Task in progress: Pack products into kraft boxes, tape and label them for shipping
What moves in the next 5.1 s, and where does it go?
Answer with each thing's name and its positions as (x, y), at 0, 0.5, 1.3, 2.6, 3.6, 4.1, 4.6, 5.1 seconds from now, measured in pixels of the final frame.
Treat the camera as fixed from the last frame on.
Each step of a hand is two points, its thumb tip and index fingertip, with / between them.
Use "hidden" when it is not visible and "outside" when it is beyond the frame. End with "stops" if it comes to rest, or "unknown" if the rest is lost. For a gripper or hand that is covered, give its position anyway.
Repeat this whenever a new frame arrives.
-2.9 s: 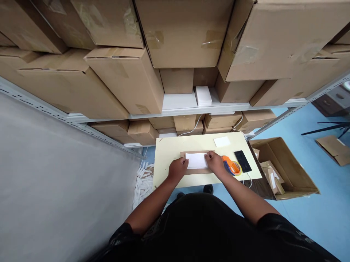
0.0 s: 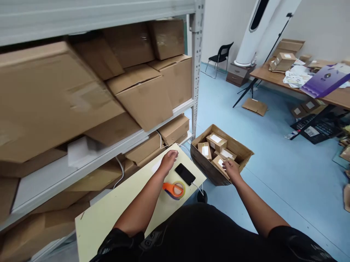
green and white product box: hidden hidden hidden hidden outside outside (122, 234) (116, 241)
left hand: (177, 151)/(179, 154) (105, 241)/(115, 234) unknown
right hand: (223, 161)/(221, 164) (168, 178)/(170, 177) outside outside outside (145, 232)/(145, 240) (133, 230)/(134, 215) (129, 231)/(130, 213)

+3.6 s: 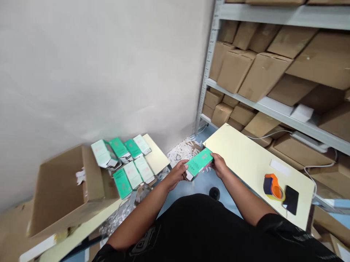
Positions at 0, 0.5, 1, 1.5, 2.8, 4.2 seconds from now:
green and white product box: (199, 163) (250, 151) (258, 147) (253, 145) (255, 147) (263, 148)
pale blue bottle with metal lid: hidden hidden hidden (253, 146) (269, 137) (294, 128)
left hand: (189, 165)/(190, 161) (248, 155)/(250, 142) (254, 150)/(256, 143) (245, 144)/(252, 143) (251, 149)/(256, 140) (283, 130)/(280, 132)
right hand: (210, 153)/(210, 155) (248, 160)/(242, 161) (255, 152)/(257, 150) (252, 149)/(258, 147) (273, 136)/(280, 135) (311, 121)/(301, 122)

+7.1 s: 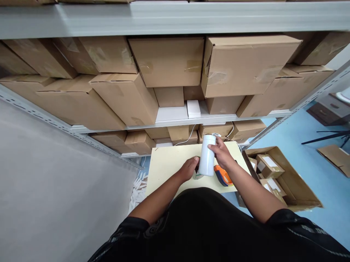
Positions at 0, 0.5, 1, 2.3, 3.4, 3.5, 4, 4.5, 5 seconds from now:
green and white product box: (197, 173) (198, 168) (201, 171) (201, 171) (203, 169) (203, 169) (204, 167) stops
pale blue bottle with metal lid: (207, 154) (208, 157) (210, 159) (206, 163) (204, 164) (204, 165) (204, 167) hidden hidden
left hand: (198, 157)/(205, 162) (202, 172)/(202, 163) (204, 178)/(202, 172) (199, 175)/(199, 176) (202, 172)/(202, 172) (202, 173)/(202, 173) (199, 176)/(199, 172) (200, 166)/(203, 159) (201, 168)/(199, 160)
right hand: (209, 145)/(211, 136) (207, 150)/(213, 141) (212, 152)/(220, 146) (204, 164)/(212, 151) (203, 169)/(206, 156) (203, 168)/(205, 158) (210, 168)/(210, 162) (207, 171)/(207, 169) (207, 169)/(208, 164)

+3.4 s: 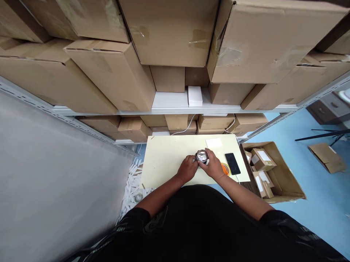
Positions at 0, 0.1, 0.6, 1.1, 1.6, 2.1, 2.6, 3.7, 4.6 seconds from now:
green and white product box: (200, 162) (200, 162) (201, 160) (200, 159) (201, 160) (194, 159) (159, 138) (162, 138) (162, 138)
left hand: (198, 164)/(198, 164) (198, 165)/(199, 165) (195, 168)/(196, 163) (197, 158)/(201, 151) (198, 160)/(197, 152) (193, 165)/(189, 155) (154, 143)/(152, 134) (162, 230)/(159, 225) outside
right hand: (200, 161)/(204, 149) (200, 161)/(203, 150) (207, 161)/(207, 154) (204, 163)/(203, 161) (203, 161)/(205, 156) (196, 164)/(196, 153) (157, 143)/(159, 133) (183, 182)/(182, 178) outside

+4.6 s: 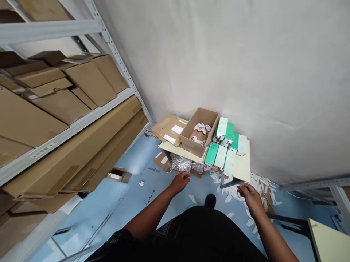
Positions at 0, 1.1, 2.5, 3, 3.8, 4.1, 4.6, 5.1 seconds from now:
foldable kraft box with old labels and tape: (170, 130) (168, 125) (162, 99) (245, 141) outside outside outside outside
left hand: (191, 179)/(191, 176) (168, 134)/(167, 140) (151, 105)/(157, 100) (212, 134)/(216, 128) (293, 188)/(295, 184) outside outside outside
right hand: (239, 184)/(239, 184) (199, 129)/(201, 131) (194, 142)/(194, 144) (254, 172)/(255, 167) outside outside unknown

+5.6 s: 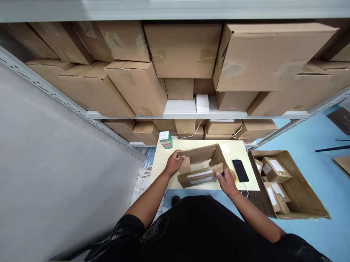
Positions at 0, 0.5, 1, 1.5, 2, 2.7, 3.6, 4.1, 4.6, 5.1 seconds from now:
foldable kraft box with old labels and tape: (201, 166) (202, 165) (199, 174) (199, 169) (199, 170) (192, 172) (195, 173) (195, 171) (200, 169) (202, 168)
orange and blue tape dispenser: (232, 175) (232, 175) (232, 175) (232, 175) (225, 172) (202, 170) (202, 171) (201, 170) (202, 170) (222, 172)
left hand: (185, 157)/(182, 154) (190, 171)/(189, 160) (185, 163)/(185, 155) (186, 170)/(189, 170) (189, 173)/(193, 169) (187, 163)/(191, 166) (170, 171)/(173, 171) (185, 179)/(186, 162) (194, 181)/(191, 160) (194, 180)/(192, 160)
right hand: (217, 172)/(219, 162) (223, 178)/(220, 165) (214, 175)/(218, 172) (209, 176)/(212, 168) (222, 177)/(226, 177) (202, 169)/(207, 175) (200, 170)/(209, 173) (199, 170)/(208, 174) (198, 169)/(208, 172) (220, 170)/(231, 174)

